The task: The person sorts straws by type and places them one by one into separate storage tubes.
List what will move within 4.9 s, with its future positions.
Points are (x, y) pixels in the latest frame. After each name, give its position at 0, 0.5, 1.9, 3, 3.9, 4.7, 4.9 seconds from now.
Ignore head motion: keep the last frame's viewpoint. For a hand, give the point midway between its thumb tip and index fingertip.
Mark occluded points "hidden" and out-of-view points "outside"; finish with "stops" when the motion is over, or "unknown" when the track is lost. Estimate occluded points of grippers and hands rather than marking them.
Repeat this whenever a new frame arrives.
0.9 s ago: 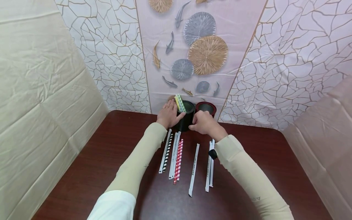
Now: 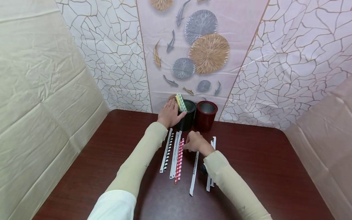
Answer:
pink and white striped straw: (181, 159) (181, 159) (188, 159) (199, 132) (199, 91) (190, 95) (190, 99)
right hand: (187, 147) (187, 150) (190, 149) (201, 123) (204, 85) (195, 91) (194, 93)

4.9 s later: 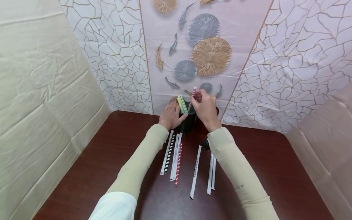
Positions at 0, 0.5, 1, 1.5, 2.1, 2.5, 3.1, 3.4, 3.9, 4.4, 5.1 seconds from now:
pink and white striped straw: (191, 101) (185, 105) stops
red straw with white dots: (179, 164) (179, 164) (179, 164) (179, 164) (179, 164) (179, 164) (179, 164) (180, 165) (185, 165) (187, 164) (194, 154)
right hand: (195, 95) (200, 93) (199, 99) (197, 115) (191, 135) (187, 146) (185, 152) (185, 151) (186, 151) (189, 151) (196, 143)

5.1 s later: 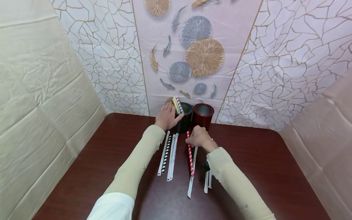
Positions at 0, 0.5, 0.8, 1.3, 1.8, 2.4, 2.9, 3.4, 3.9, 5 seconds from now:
red straw with white dots: (190, 154) (197, 137) (199, 125) (198, 103) (192, 90) (188, 94) (177, 108) stops
right hand: (192, 142) (197, 126) (202, 113) (201, 92) (198, 84) (192, 89) (190, 91) (191, 89) (189, 104) (175, 143)

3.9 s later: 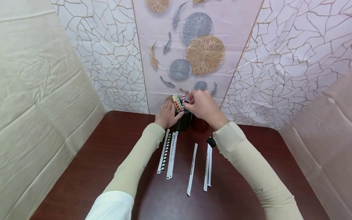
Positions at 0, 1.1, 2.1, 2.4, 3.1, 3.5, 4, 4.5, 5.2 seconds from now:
black and white striped straw: (166, 153) (166, 153) (167, 153) (169, 153) (176, 154) (187, 152) (198, 141) (202, 121) (197, 95)
right hand: (189, 103) (175, 142) (171, 146) (172, 146) (179, 148) (189, 147) (200, 139) (205, 118) (200, 95)

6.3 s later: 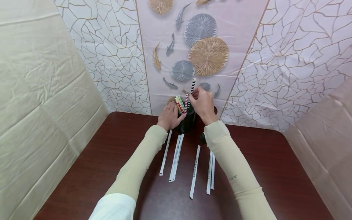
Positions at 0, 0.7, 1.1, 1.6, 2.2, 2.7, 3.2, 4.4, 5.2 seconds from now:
black and white striped straw: (191, 94) (181, 105) stops
right hand: (195, 94) (197, 93) (207, 91) (216, 95) unknown

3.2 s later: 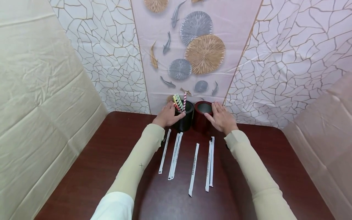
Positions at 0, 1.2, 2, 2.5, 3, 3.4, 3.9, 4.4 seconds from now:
straw in white paper wrapper: (164, 152) (164, 152) (164, 152) (165, 152) (165, 149) (166, 143) (172, 132) (183, 107)
left hand: (182, 107) (167, 135) (170, 142) (171, 143) (171, 141) (171, 135) (176, 124) (187, 106)

